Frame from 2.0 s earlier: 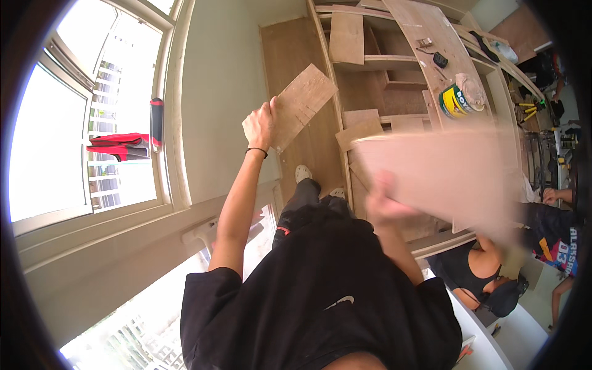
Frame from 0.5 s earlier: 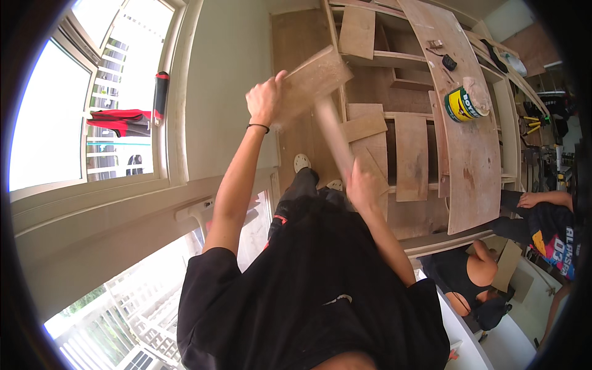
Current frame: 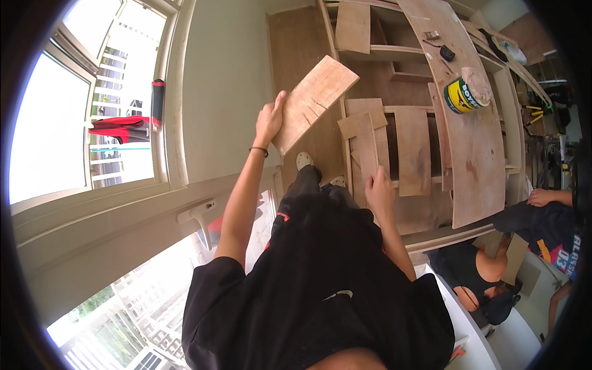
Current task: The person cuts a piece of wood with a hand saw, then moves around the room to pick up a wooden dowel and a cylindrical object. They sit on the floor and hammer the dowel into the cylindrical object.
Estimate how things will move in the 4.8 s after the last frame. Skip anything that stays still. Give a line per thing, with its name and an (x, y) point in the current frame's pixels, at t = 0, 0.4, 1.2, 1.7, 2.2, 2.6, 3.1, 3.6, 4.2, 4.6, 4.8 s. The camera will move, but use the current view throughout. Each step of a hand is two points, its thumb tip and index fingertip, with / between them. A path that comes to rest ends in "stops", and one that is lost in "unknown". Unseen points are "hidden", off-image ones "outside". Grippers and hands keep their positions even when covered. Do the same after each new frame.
wood block with saw cuts: (313, 102) (312, 115) (338, 89) (369, 116) (357, 96) (351, 85) (345, 91) (346, 95) (323, 80) (311, 88) (308, 88)
left hand: (284, 93)/(280, 114) (295, 105)/(302, 132) (329, 75)/(327, 97) (369, 102)/(368, 106) (362, 80)/(352, 96) (363, 76)/(351, 91) (361, 84)/(346, 97) (364, 86)/(348, 99) (333, 66)/(325, 71) (315, 80)/(306, 81) (314, 84)/(304, 87)
right hand: (368, 175)/(377, 171) (365, 161)/(371, 162) (356, 114)/(349, 113) (369, 111)/(363, 122) (350, 86)/(345, 98) (339, 70)/(343, 79) (336, 77)/(329, 83) (339, 83)/(329, 88) (329, 108)/(337, 114) (332, 122)/(341, 128) (326, 129)/(333, 136)

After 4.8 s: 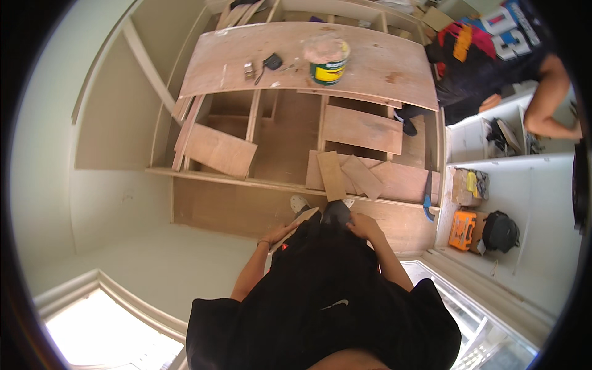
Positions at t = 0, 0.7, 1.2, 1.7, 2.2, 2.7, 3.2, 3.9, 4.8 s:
wood block with saw cuts: (294, 227) (289, 226) (291, 230) (309, 226) (365, 247) (366, 273) (366, 274) (355, 242) (405, 166)
hand saw with blue handle: (427, 196) (427, 196) (427, 196) (427, 196) (427, 196) (423, 190) (369, 178) (358, 181) (358, 181)
left hand: (296, 223)/(289, 227) (291, 220)/(289, 224) (292, 223)/(292, 231) (307, 220)/(306, 233) (366, 235)/(362, 248) (363, 260)/(357, 273) (360, 265)/(358, 276) (346, 232)/(351, 243) (397, 159)/(404, 161)
right hand: (347, 224)/(352, 218) (339, 226)/(344, 220) (353, 227)/(355, 225) (393, 231)/(393, 230) (415, 221)/(420, 215) (421, 222)/(424, 219) (390, 195)/(386, 190) (459, 191)/(458, 192) (423, 95)/(422, 97)

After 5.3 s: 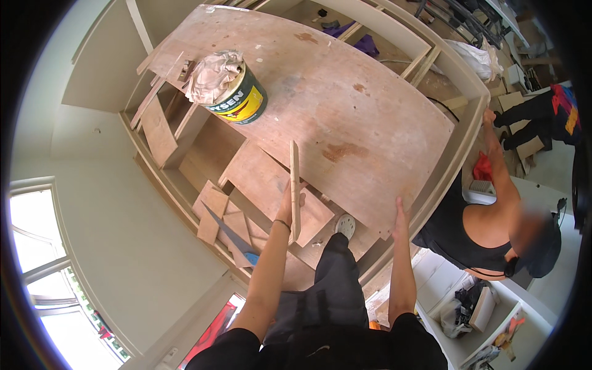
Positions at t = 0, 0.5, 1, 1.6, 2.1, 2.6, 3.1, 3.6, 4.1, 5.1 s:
wood block with saw cuts: (295, 190) (299, 180) (284, 162) (294, 164) (289, 219) (293, 258) (257, 245) (303, 254) (332, 205) (390, 149)
left hand: (291, 178)/(299, 178) (293, 166)/(300, 168) (277, 149)/(284, 154) (278, 154)/(280, 159) (278, 205)/(293, 212) (283, 239)/(289, 244) (248, 224)/(262, 233) (299, 240)/(300, 254) (329, 189)/(333, 199) (387, 138)/(385, 147)
right hand: (399, 198)/(405, 195) (396, 198)/(397, 196) (379, 186)/(380, 186) (381, 181)/(381, 182) (376, 189)/(379, 187) (361, 188)/(362, 187) (372, 214)/(378, 210) (393, 256)/(394, 253) (405, 225)/(404, 225) (448, 147)/(447, 149)

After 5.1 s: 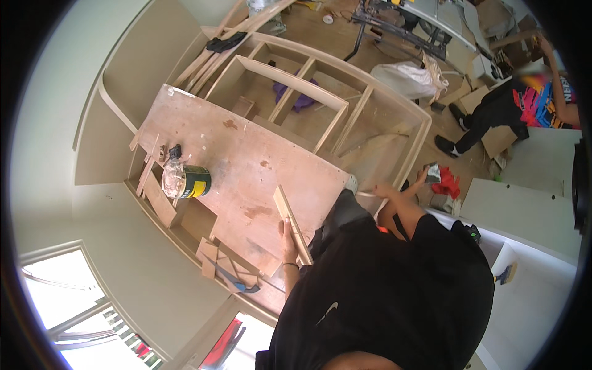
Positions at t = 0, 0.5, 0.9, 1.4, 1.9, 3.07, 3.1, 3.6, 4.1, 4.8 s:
wood block with saw cuts: (292, 224) (304, 197) (332, 149) (373, 96) (399, 70) (454, 32) (454, 32) (453, 30) (447, 28) (446, 26)
left hand: (286, 220)/(291, 221) (298, 187)/(303, 193) (326, 139)/(331, 145) (374, 86)/(372, 93) (399, 56)/(386, 59) (459, 38)/(453, 21) (458, 38)/(453, 21) (458, 37)/(453, 21) (453, 39)/(446, 20) (451, 37)/(445, 18)
right hand: (374, 191)/(375, 191) (376, 175)/(378, 175) (403, 162)/(404, 162) (418, 140)/(418, 140) (427, 148)/(427, 149) (437, 143)/(436, 149) (436, 144)/(436, 149) (455, 153)/(455, 155) (473, 136)/(472, 138) (473, 147)/(471, 148)

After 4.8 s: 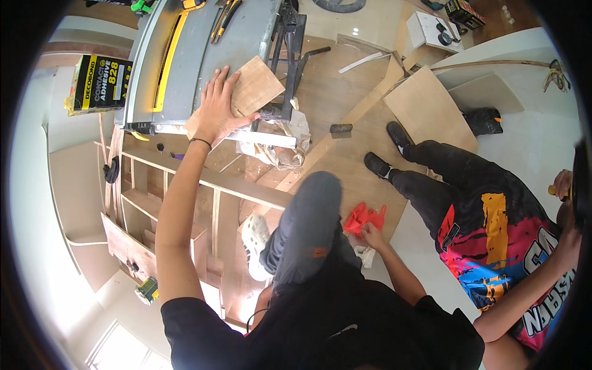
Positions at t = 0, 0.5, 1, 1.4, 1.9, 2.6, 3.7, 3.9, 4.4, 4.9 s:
wood block with saw cuts: (240, 97) (240, 99) (268, 84) outside outside (422, 15) (426, 37) stops
chisel with round wooden handle: hidden hidden hidden hidden hidden (436, 36) (410, 67) (417, 61) (454, 55) (451, 42)
left hand: (257, 116)/(237, 72) (255, 118)/(235, 75) (289, 93)/(263, 50) outside outside (425, 18)/(437, 23) (422, 30)/(435, 37) (428, 29)/(436, 34) (429, 28)/(432, 32) (458, 16)/(463, 22)
right hand: (361, 230)/(362, 228) (379, 233)/(380, 232) (407, 117)/(408, 118) (416, 86)/(416, 90) (394, 74)/(392, 80) (397, 24)/(394, 29) (401, 56)/(406, 59) (414, 56)/(421, 59) (463, 44)/(461, 45) (462, 20)/(466, 27)

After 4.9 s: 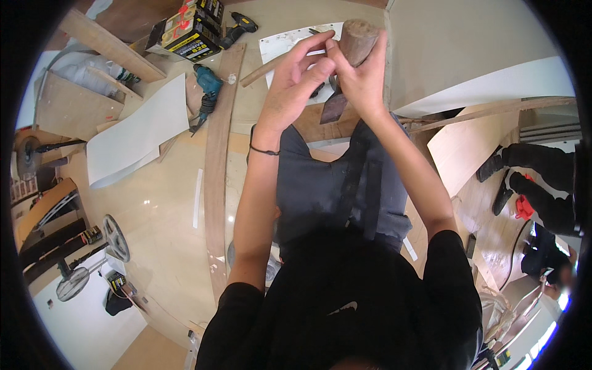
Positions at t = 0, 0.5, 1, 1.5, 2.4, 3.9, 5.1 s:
chisel with round wooden handle: (348, 65) (337, 75) (332, 79) (347, 121) (324, 92) (342, 85) (328, 93)
claw hammer with wooden handle: (273, 65) (273, 65) (273, 65) (273, 65) (349, 38) (384, 37) outside
left hand: (328, 62)/(328, 36) (337, 77)/(325, 51) (351, 74)/(344, 51) (357, 107)/(347, 101) (349, 92)/(337, 88) (358, 85)/(351, 84) (353, 82)/(343, 79)
right hand: (331, 40)/(355, 29) (311, 63)/(337, 44) (311, 85)/(329, 57) (342, 52)/(336, 43) (330, 32)/(331, 26) (408, 78)/(409, 68) (421, 36)/(419, 35)

